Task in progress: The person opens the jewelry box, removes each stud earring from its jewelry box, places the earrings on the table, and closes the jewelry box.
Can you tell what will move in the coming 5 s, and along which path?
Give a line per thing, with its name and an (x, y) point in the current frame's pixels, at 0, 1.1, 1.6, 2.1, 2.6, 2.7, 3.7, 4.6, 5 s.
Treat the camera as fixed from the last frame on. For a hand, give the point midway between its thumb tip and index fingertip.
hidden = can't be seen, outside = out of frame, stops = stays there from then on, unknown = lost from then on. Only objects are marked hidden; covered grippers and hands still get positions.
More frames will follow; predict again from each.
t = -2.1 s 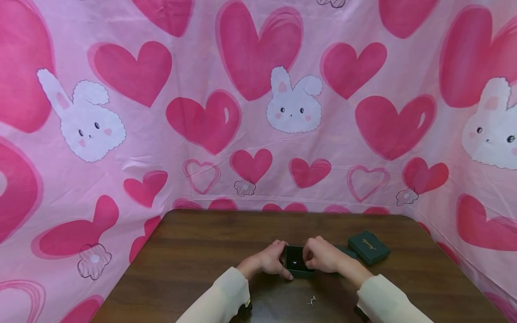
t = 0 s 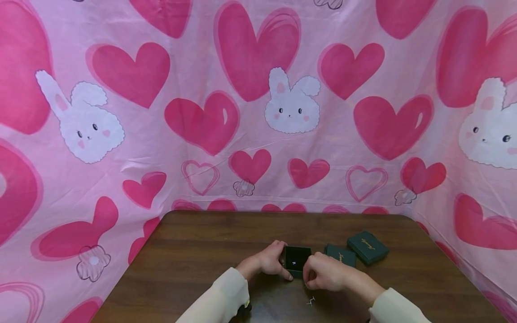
right hand: (307, 290) (304, 291) (303, 280) (301, 272) (295, 269) stops

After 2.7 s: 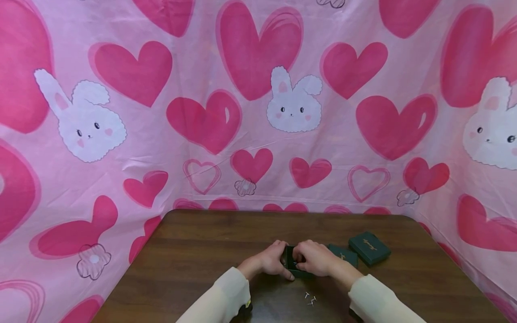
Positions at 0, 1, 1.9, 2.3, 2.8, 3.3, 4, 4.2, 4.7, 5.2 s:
right hand: (296, 269) (296, 267) (296, 267) (298, 266) (300, 271) (305, 272) (306, 274) (306, 275) (305, 282) (305, 287)

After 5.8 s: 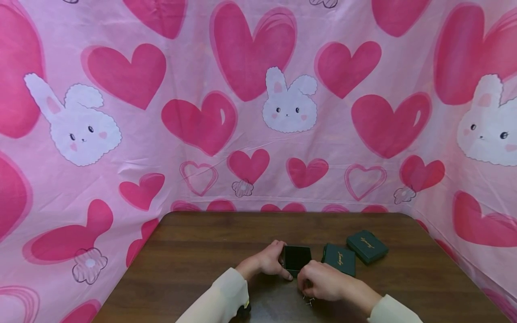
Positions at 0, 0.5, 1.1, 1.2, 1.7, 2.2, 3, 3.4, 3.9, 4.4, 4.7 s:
dark green jewelry box lid: (339, 258) (339, 258) (339, 258) (339, 258) (339, 258) (338, 259) (337, 259) (337, 259) (333, 257) (328, 255) (324, 256)
right hand: (302, 297) (305, 300) (311, 281) (312, 280) (318, 272) (323, 265) (330, 266) (330, 264) (326, 262) (320, 257) (316, 259)

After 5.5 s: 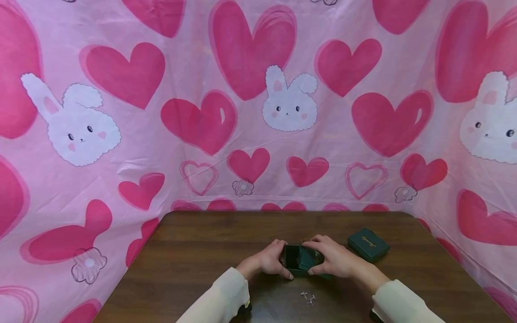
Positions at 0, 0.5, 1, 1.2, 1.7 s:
dark green jewelry box lid: (313, 257) (306, 257) (301, 256) stops
right hand: (305, 262) (299, 260) (292, 261) (291, 261) (291, 265)

